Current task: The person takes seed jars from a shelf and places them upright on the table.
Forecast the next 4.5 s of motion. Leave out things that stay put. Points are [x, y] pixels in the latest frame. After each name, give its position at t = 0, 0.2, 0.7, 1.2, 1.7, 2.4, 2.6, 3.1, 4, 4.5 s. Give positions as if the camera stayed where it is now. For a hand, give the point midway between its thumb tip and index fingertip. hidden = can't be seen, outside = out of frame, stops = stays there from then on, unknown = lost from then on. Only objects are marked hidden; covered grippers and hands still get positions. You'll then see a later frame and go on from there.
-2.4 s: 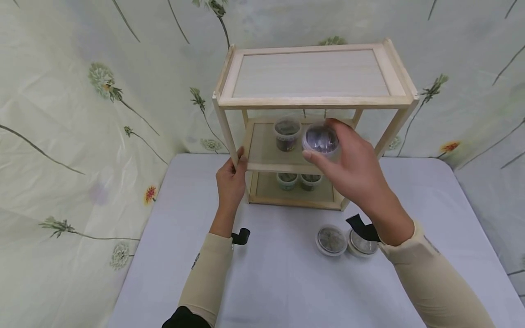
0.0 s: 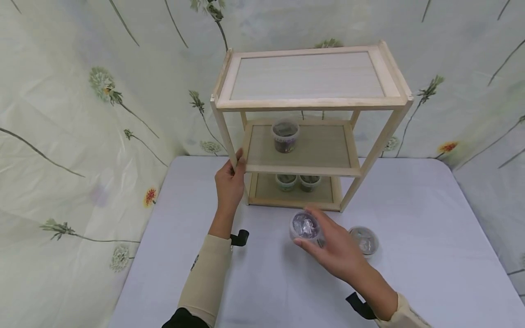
clear seed jar with purple label: [305, 228] [303, 230] [302, 233] [296, 238] [296, 239] [297, 241] stops
right hand: [308, 222] [307, 224] [305, 227] [301, 233] [300, 235] [302, 236] stops

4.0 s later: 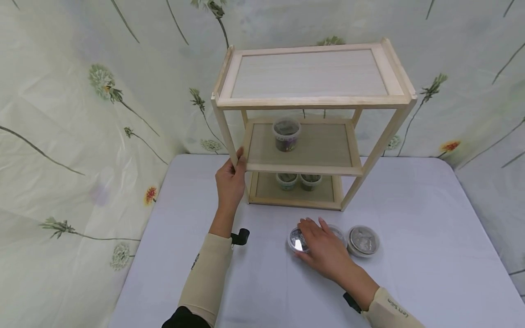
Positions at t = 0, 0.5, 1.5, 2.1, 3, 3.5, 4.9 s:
right hand: [306, 237] [306, 237] [307, 224] [312, 205] [311, 152] [305, 131] [293, 133]

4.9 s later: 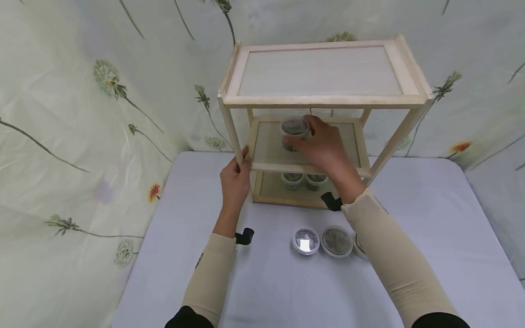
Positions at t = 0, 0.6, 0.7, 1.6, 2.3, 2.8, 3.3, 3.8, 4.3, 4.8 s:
clear seed jar with purple label: [294, 133] [299, 132] [300, 133] [297, 146] [294, 164] [289, 189] [286, 207] [281, 222] [278, 231] [278, 236]
right hand: [300, 132] [307, 131] [308, 131] [304, 147] [302, 168] [299, 191] [294, 207] [289, 220] [287, 229] [288, 233]

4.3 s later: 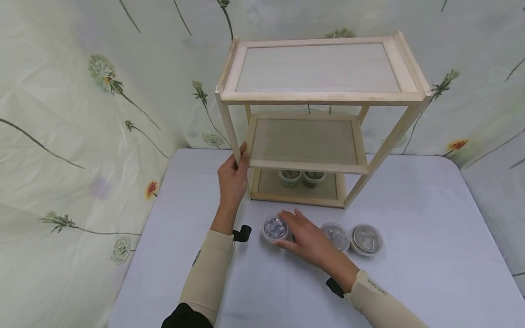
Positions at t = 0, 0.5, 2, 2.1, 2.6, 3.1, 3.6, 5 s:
right hand: [285, 226] [286, 230] [286, 232] [287, 233] [285, 232] [280, 229] [288, 215] [314, 174]

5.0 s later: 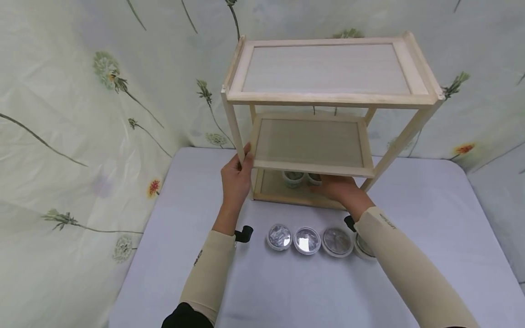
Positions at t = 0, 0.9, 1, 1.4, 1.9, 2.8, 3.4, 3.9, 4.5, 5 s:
clear seed jar with green label: [317, 179] [317, 179] [316, 179] [319, 179] [318, 186] [280, 204] [260, 216] [255, 226] [254, 230] [254, 234]
right hand: [318, 175] [320, 173] [320, 173] [321, 173] [323, 181] [288, 203] [268, 214] [262, 224] [262, 228] [260, 230]

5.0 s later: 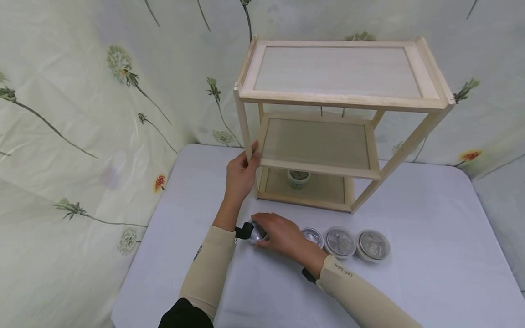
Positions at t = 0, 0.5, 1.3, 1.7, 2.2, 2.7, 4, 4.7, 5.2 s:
clear seed jar with green label: [299, 179] [299, 179] [299, 179] [299, 179] [299, 179] [298, 177] [299, 179] [292, 190] [281, 199]
right hand: [264, 229] [265, 230] [266, 221] [276, 202] [294, 179] [302, 173] [303, 173] [297, 190] [287, 198]

